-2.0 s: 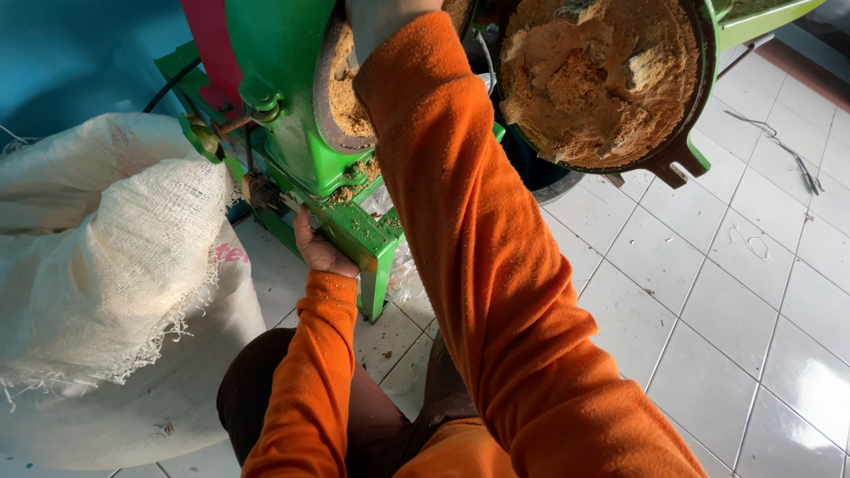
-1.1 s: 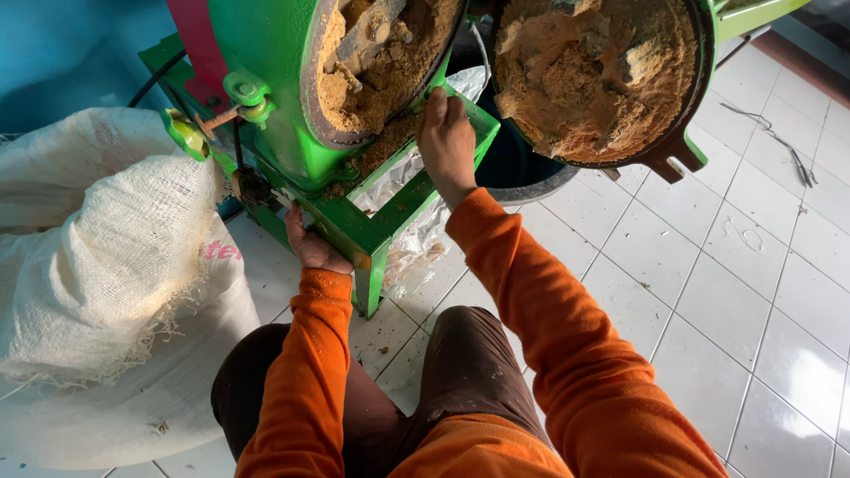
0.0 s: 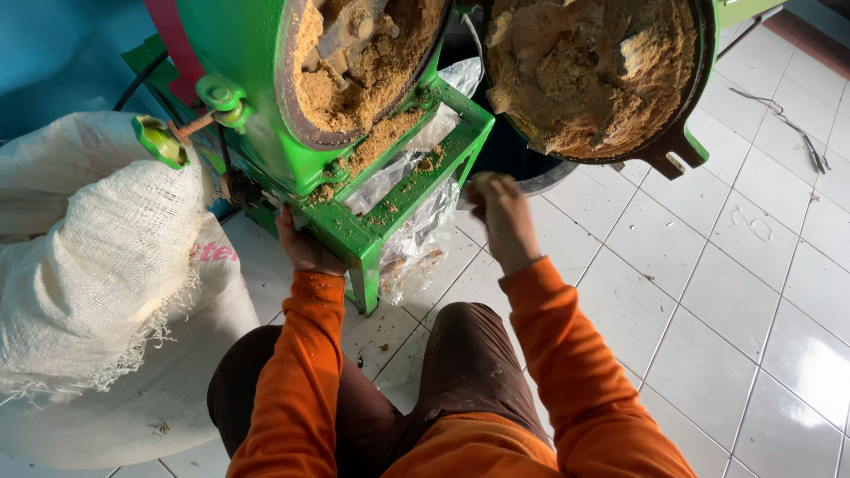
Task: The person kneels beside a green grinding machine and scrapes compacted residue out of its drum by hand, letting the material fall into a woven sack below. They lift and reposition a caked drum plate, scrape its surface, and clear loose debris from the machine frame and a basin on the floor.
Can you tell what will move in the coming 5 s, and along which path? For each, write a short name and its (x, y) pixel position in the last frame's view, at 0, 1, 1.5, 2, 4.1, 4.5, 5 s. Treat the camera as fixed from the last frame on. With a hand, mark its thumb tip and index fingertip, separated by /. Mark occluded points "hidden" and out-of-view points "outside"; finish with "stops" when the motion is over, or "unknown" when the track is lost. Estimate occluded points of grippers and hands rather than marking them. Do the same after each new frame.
clear plastic bag: (422, 239) (429, 239) (419, 244) (421, 255) stops
right hand: (484, 171)/(476, 171) (472, 180)/(469, 185) (438, 217)/(436, 193) (407, 254)/(407, 238) unknown

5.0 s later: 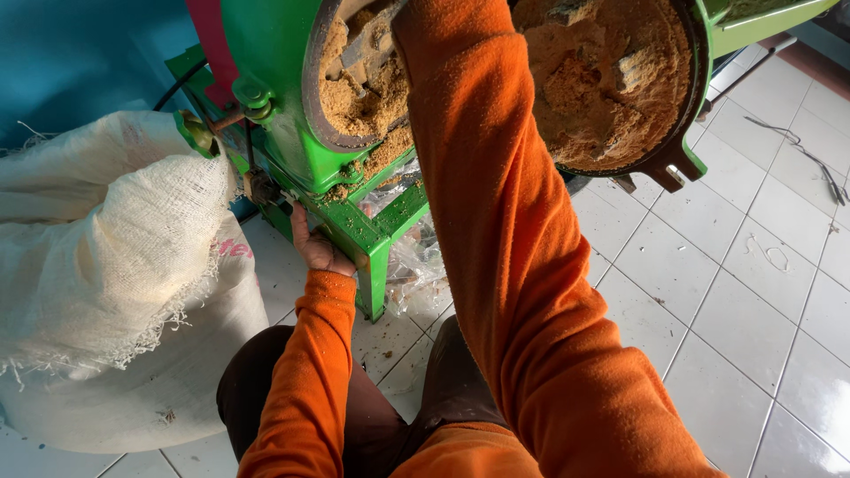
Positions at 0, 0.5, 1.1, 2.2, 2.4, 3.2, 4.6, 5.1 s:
left hand: (292, 206)/(321, 188) (294, 206)/(325, 186) (295, 207)/(327, 189) (300, 207)/(330, 187) (302, 206)/(332, 187) (306, 206)/(336, 187) (308, 204)/(338, 188) (299, 207)/(329, 188)

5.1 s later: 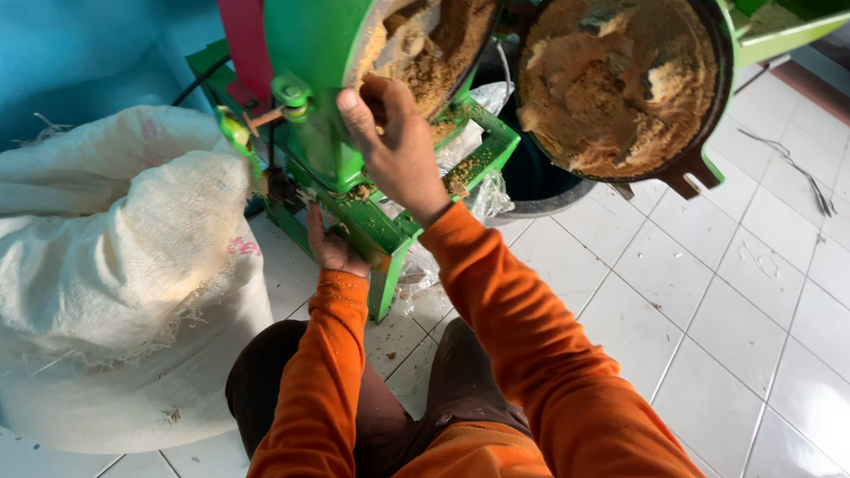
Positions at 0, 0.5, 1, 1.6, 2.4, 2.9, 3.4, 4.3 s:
white woven sack of grain: (133, 268) (133, 268) (133, 268) (133, 268) (148, 311) (158, 312) (170, 311) (176, 297)
left hand: (307, 206)/(337, 188) (308, 202)/(345, 188) (303, 203)/(343, 205) (354, 91)/(293, 44) (252, 396)/(239, 371) (160, 332)/(122, 349) (108, 375)/(93, 419) (192, 357)/(225, 344)
right hand: (346, 100)/(354, 90) (361, 59)/(362, 57) outside outside (253, 271)/(246, 260) (220, 269)/(244, 225) (222, 221)/(240, 191) (225, 355)/(209, 353)

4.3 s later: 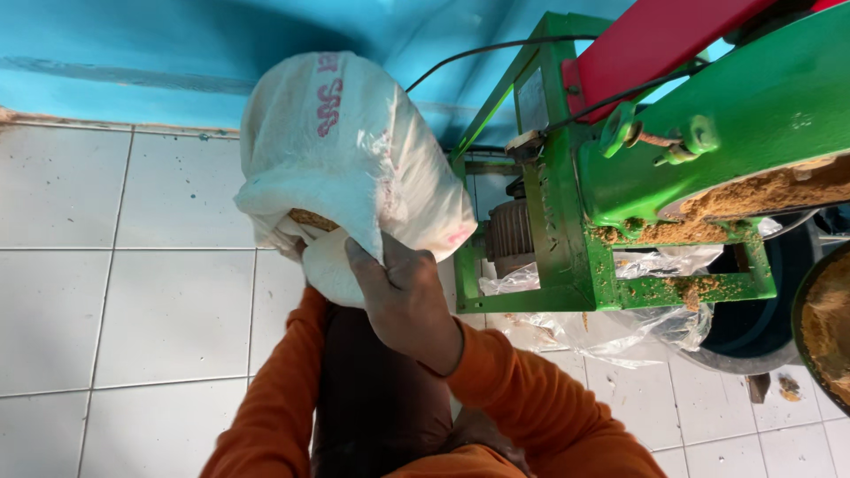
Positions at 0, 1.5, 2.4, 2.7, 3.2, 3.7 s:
white woven sack of grain: (348, 173) (363, 154) (393, 148) (390, 158) (390, 149) (351, 133)
left hand: (312, 220)/(332, 226) (364, 136)/(371, 123) (386, 228)/(391, 220) (380, 207)/(389, 184) (391, 159)/(390, 131) (507, 197)/(511, 182)
right hand: (370, 257)/(360, 245) (400, 209)/(386, 202) (432, 111)/(436, 99) (432, 137)/(426, 128) (412, 164)/(418, 158) (706, 224)/(717, 231)

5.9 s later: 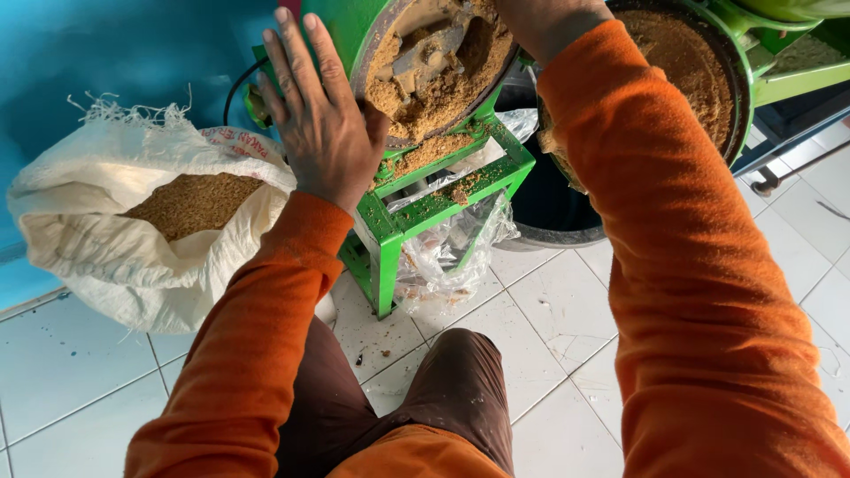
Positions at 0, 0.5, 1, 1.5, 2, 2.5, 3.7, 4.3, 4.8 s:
left hand: (358, 113)/(300, 30) (366, 94)/outside (358, 110)/(313, 34) (340, 103)/(368, 26) (381, 137)/(398, 111) (369, 144)/(370, 119) (367, 150)/(347, 106) (366, 150)/(368, 118) (385, 134)/(369, 113)

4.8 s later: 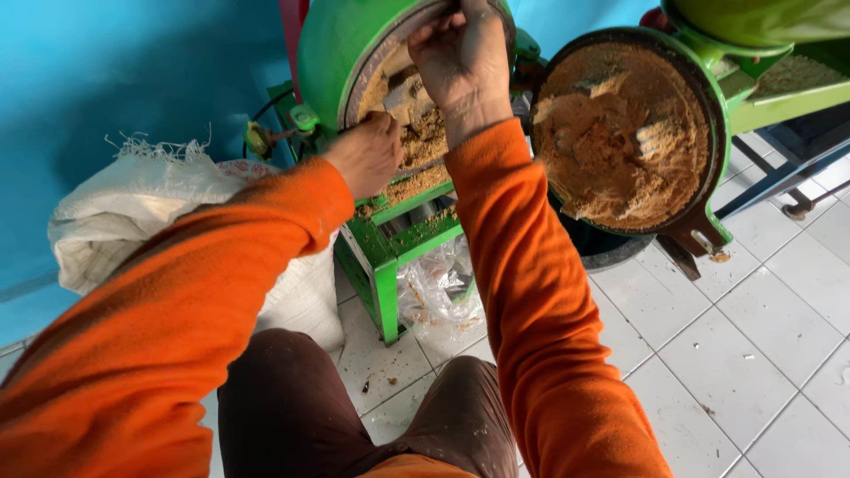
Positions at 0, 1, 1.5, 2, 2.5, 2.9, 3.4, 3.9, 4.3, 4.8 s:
metal sieve ring of the grinder drum: (422, 86) (427, 99) (424, 79) (442, 87) (445, 95) (440, 91) (433, 94) (431, 93) stops
left hand: (390, 165)/(376, 145) (398, 171)/(388, 169) (371, 76)/(378, 32) (390, 46)/(388, 33) (384, 38)/(389, 30) (396, 79)/(384, 62) (373, 108)/(357, 98) (377, 117)/(359, 103) (382, 122)/(361, 109) (409, 113)/(365, 109)
right hand: outside/(467, 19) outside/(457, 20) (457, 30)/(477, 0) (466, 32)/(467, 2) (487, 40)/(508, 20) (486, 77)/(520, 66) (499, 62)/(522, 66) (502, 67)/(525, 74) (504, 66)/(529, 76) (498, 68)/(531, 63)

